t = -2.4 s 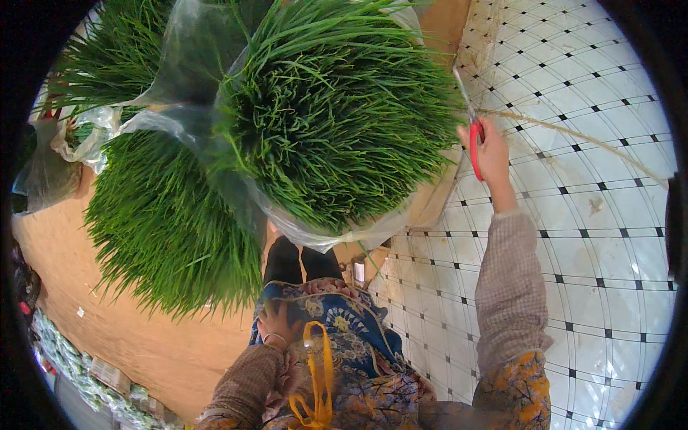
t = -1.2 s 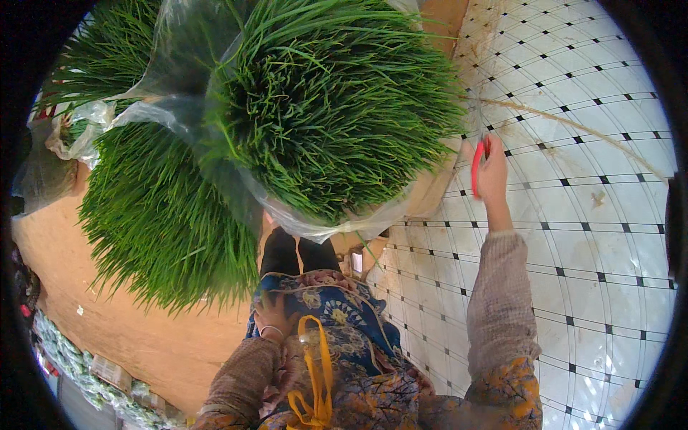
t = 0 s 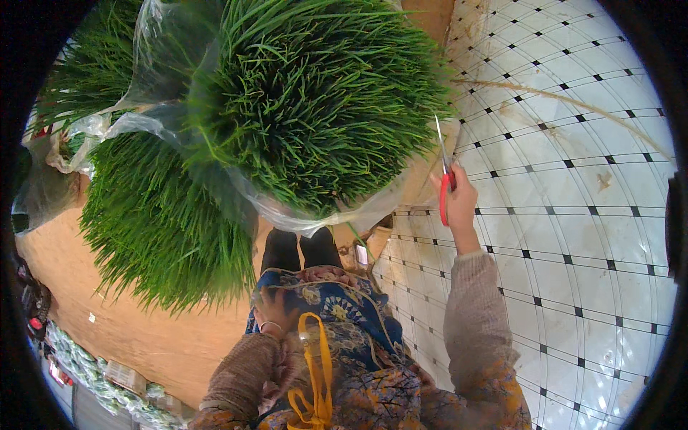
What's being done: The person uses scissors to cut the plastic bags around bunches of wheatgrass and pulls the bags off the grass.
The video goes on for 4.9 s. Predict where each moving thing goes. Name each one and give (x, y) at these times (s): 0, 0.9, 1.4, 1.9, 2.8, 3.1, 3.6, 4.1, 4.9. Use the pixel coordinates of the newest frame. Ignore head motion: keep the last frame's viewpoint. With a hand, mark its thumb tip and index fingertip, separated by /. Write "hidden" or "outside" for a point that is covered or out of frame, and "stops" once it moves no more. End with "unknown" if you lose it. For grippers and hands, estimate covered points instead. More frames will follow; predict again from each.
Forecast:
red-handled scissors: (446, 176) (427, 201) (421, 206) (402, 212) (391, 234) (373, 223) (339, 176) (336, 150) (300, 144)
bunch of green grass in clear plastic bag: (320, 107) (320, 107) (320, 107) (324, 113) (312, 93) stops
left hand: (297, 313)/(280, 288) (295, 313)/(279, 289) (326, 298)/(325, 275) (363, 261)/(363, 232) (321, 297)/(321, 271) (305, 321)/(300, 301) (300, 317)/(292, 303) (296, 314)/(288, 303) (299, 310)/(291, 299)
right hand: (430, 179)/(446, 171) (414, 207)/(435, 184) (406, 212)/(423, 196) (398, 223)/(411, 196) (374, 241)/(380, 231) (373, 219)/(355, 228) (320, 193)/(341, 158) (314, 173)/(340, 141) (279, 163)/(307, 124)

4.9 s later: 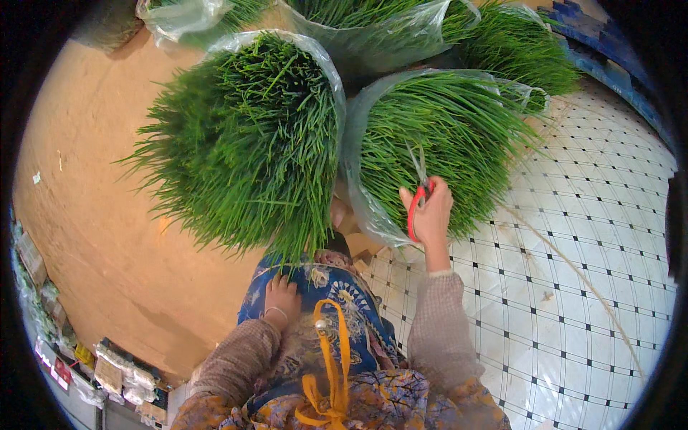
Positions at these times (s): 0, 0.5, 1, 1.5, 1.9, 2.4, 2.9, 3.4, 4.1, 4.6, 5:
red-handled scissors: (423, 188) (450, 212) (454, 275) (448, 287) (438, 274) (342, 267) (353, 219) (358, 222) (356, 219) (348, 216) (340, 219)
bunch of green grass in clear plastic bag: (435, 154) (435, 154) (432, 155) (418, 152) (422, 153) (422, 153) (439, 149) (442, 149) (442, 152) (444, 151) (433, 152)
left hand: (298, 296)/(293, 284) (374, 249)/(384, 234) (379, 144)/(378, 128) (326, 165)/(335, 143) (350, 211)/(361, 179) (358, 251)/(369, 247) (358, 228)/(351, 223) (361, 230)/(355, 226) (365, 224)/(359, 219) (360, 223)/(357, 225) (358, 225)/(353, 228)
right hand: (402, 189)/(431, 180) (437, 208)/(445, 208) (441, 271)/(448, 269) (437, 285)/(443, 282) (426, 278)/(433, 270) (401, 264)/(396, 248) (373, 191)/(380, 185) (382, 199)/(382, 194) (390, 215)/(393, 214) (367, 173)/(366, 150) (420, 186)/(420, 185)

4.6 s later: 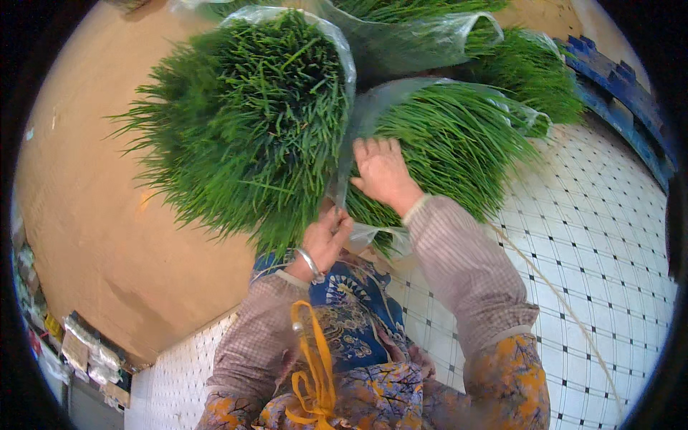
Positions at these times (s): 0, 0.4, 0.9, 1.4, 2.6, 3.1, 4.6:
red-handled scissors: (338, 213) (328, 215) (325, 224) (331, 220) (330, 212) (325, 209) (227, 283)
bunch of green grass in clear plastic bag: (441, 159) (428, 159) (426, 159) (429, 157) (437, 175) stops
left hand: (350, 221)/(345, 223) (347, 223)/(341, 226) (343, 225)/(338, 230) (342, 221)/(338, 224) (337, 216)/(329, 214) (339, 220)/(333, 213) (244, 287)/(249, 272)
right hand: (361, 170)/(364, 147) (411, 192)/(411, 190) (405, 171)/(408, 166) (391, 181)/(392, 180) (473, 264)/(472, 252) (477, 281)/(480, 269) (374, 335)/(375, 323)

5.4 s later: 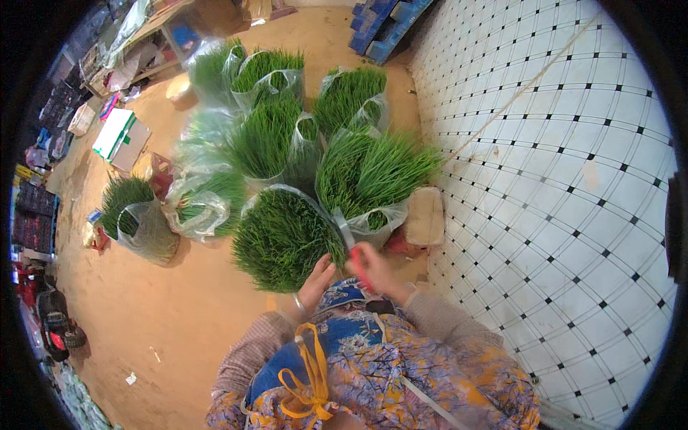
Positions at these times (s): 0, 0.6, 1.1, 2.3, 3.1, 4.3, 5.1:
red-handled scissors: (354, 253) (399, 183) (426, 197) (435, 173) (437, 199) (437, 204) (343, 245)
left hand: (330, 263)/(328, 257) (276, 349)/(273, 349) (281, 325)/(279, 324) (287, 334)/(287, 336) (291, 323)/(290, 325) (298, 330)/(297, 331) (291, 354)/(294, 355)
right hand: (351, 268)/(358, 246) (396, 185)/(406, 182) (422, 197)/(433, 198) (430, 171)/(439, 176) (432, 198)/(441, 200) (432, 202)/(432, 209) (343, 248)/(349, 236)

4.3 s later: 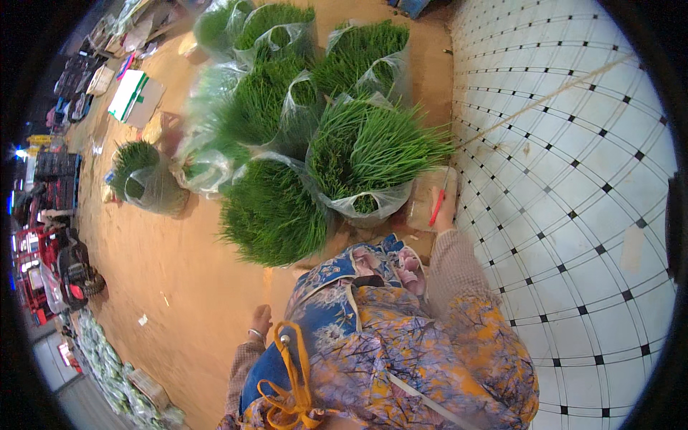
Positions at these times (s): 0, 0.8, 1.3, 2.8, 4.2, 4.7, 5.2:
red-handled scissors: (441, 195) (325, 227) (295, 233) (273, 155) (281, 96) (279, 93) (288, 88)
left hand: (270, 306)/(271, 305) (263, 326)/(267, 326) (233, 360)/(236, 361) (172, 226)/(175, 228) (171, 200)/(174, 202) (171, 200)/(175, 204) (171, 207)/(175, 209)
right hand: (434, 192)/(434, 199) (324, 231)/(332, 217) (287, 234)/(302, 232) (261, 155)/(284, 153) (273, 102)/(289, 92) (269, 96)/(287, 91) (276, 89)/(291, 90)

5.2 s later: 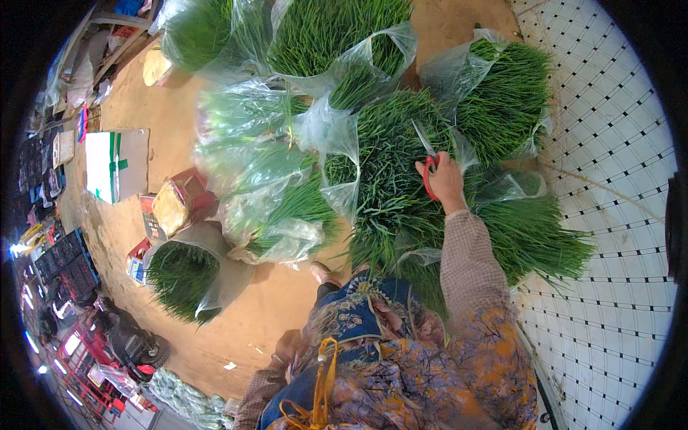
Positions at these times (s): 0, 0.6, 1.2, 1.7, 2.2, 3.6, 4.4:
red-handled scissors: (431, 160) (453, 185) (416, 273) (300, 295) (213, 304) hidden hidden
left hand: (299, 335)/(299, 331) (301, 336)/(302, 331) (303, 356)/(305, 353) (316, 374)/(321, 371) (250, 368)/(255, 364) (117, 277)/(120, 278) (106, 179)/(109, 180)
right hand: (413, 163)/(432, 160) (441, 180)/(452, 185) (400, 272)/(410, 270) (276, 294)/(285, 284) (210, 306)/(214, 302) (153, 258)/(161, 252) (163, 220)/(169, 217)

